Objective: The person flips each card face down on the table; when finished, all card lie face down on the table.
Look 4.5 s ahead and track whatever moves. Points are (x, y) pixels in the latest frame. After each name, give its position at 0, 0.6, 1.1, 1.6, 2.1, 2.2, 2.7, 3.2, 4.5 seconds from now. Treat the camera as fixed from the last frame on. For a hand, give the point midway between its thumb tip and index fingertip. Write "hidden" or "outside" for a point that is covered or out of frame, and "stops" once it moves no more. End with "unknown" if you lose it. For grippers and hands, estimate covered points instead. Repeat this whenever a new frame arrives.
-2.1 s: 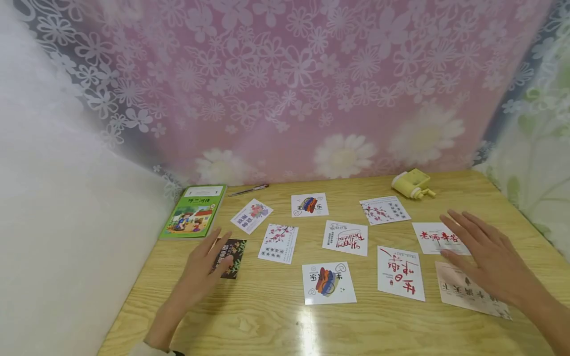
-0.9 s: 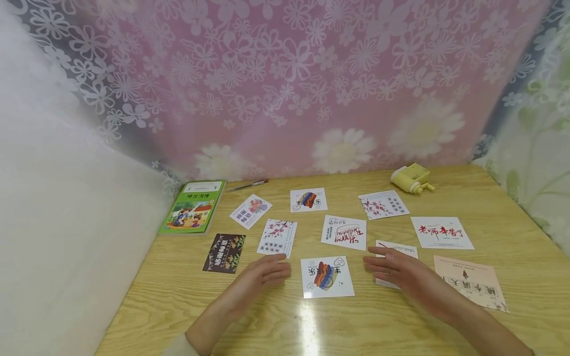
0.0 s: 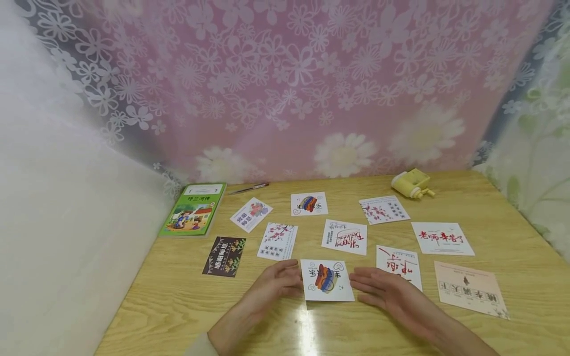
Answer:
white card with colorful cake drawing: (327, 280) (327, 282) (331, 279) (332, 292) (329, 282) stops
left hand: (305, 269) (314, 274) (313, 274) (311, 277) (309, 282) (308, 281) (308, 279) (307, 279) (323, 235)
right hand: (368, 270) (364, 278) (357, 279) (355, 281) (354, 277) (354, 278) (352, 284) (351, 281) (381, 229)

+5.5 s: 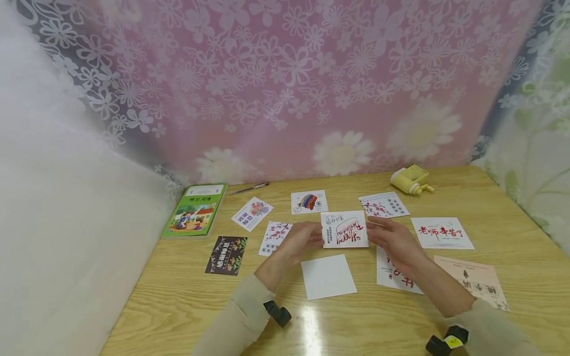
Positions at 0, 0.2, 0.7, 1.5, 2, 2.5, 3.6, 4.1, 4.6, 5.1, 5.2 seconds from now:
left hand: (328, 227) (330, 226) (328, 225) (325, 225) (324, 221) (326, 222) (324, 222) (296, 218) (271, 223) stops
right hand: (373, 222) (369, 226) (363, 226) (367, 230) (366, 229) (368, 228) (366, 227) (339, 226) (313, 229) (307, 229) (307, 229)

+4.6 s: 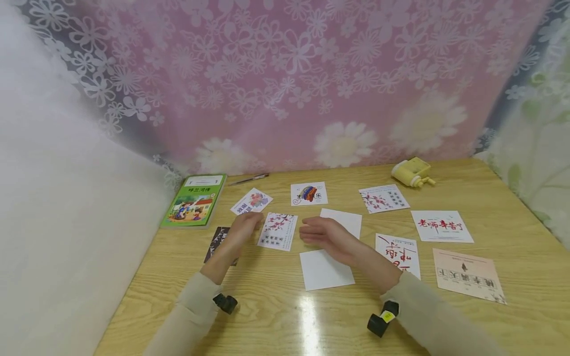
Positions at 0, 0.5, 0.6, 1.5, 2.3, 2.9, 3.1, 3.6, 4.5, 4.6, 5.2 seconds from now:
white card with red plum blossoms: (278, 231) (278, 232) (278, 231) (280, 221) (284, 219) (282, 218) (282, 222) (281, 230) (282, 233) stops
left hand: (271, 215) (271, 217) (270, 217) (268, 208) (273, 216) (272, 216) (272, 219) (273, 222) (276, 223) (274, 222) (236, 222)
right hand: (313, 221) (307, 222) (307, 221) (308, 218) (301, 225) (305, 224) (306, 224) (305, 226) (303, 226) (302, 224) (281, 227)

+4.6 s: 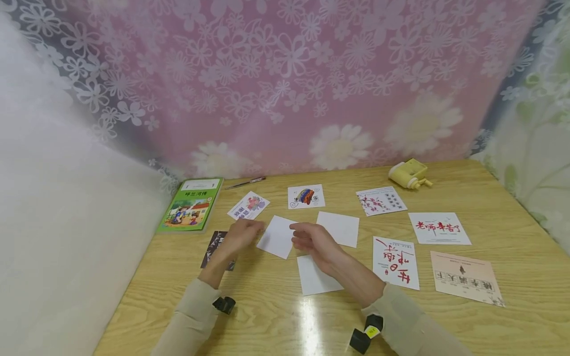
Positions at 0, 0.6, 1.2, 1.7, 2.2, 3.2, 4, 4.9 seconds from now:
dark floral card with white back: (219, 250) (219, 250) (219, 250) (223, 251) (220, 250) (221, 239) (228, 246) (229, 253)
left hand: (271, 225) (233, 226) (207, 235) (212, 240) (211, 240) (211, 233) (215, 246) (217, 251)
right hand: (299, 228) (277, 231) (254, 234) (249, 239) (245, 244) stops

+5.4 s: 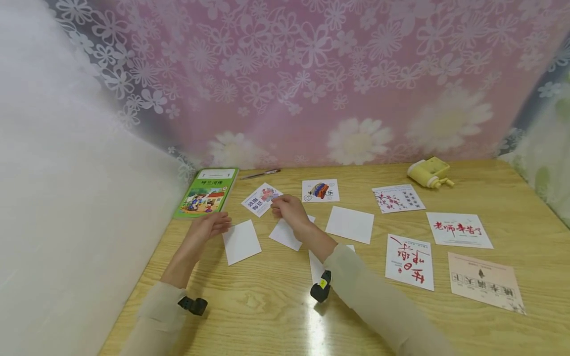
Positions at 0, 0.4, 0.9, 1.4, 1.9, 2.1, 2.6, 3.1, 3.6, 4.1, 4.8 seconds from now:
lilac card with pink bouquet: (262, 200) (262, 200) (263, 198) (264, 198) (265, 196) (264, 194) (266, 191) (264, 188) (263, 195) (263, 196) (260, 202)
left hand: (231, 213) (238, 202) (248, 198) (247, 201) (250, 199) (257, 198) (261, 196) (255, 196) (254, 192) (252, 191) (250, 196)
right hand: (279, 201) (293, 183) (284, 185) (285, 188) (285, 187) (285, 187) (289, 188) (288, 185) (287, 190) (289, 194) (283, 198)

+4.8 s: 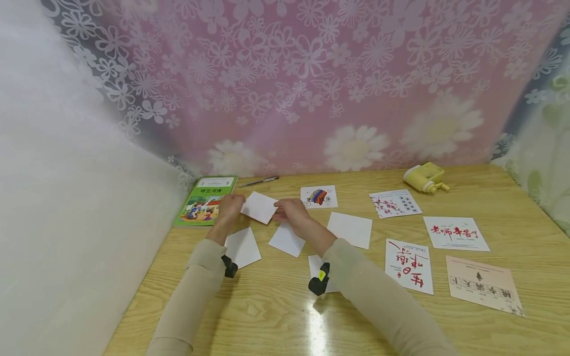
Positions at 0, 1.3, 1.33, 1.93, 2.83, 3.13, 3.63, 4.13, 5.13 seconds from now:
left hand: (249, 202) (277, 186) (279, 187) (298, 189) (307, 194) (307, 192) (307, 190) (307, 193) (304, 199)
right hand: (282, 204) (318, 184) (320, 184) (344, 184) (342, 190) (343, 188) (342, 183) (341, 182) (338, 188)

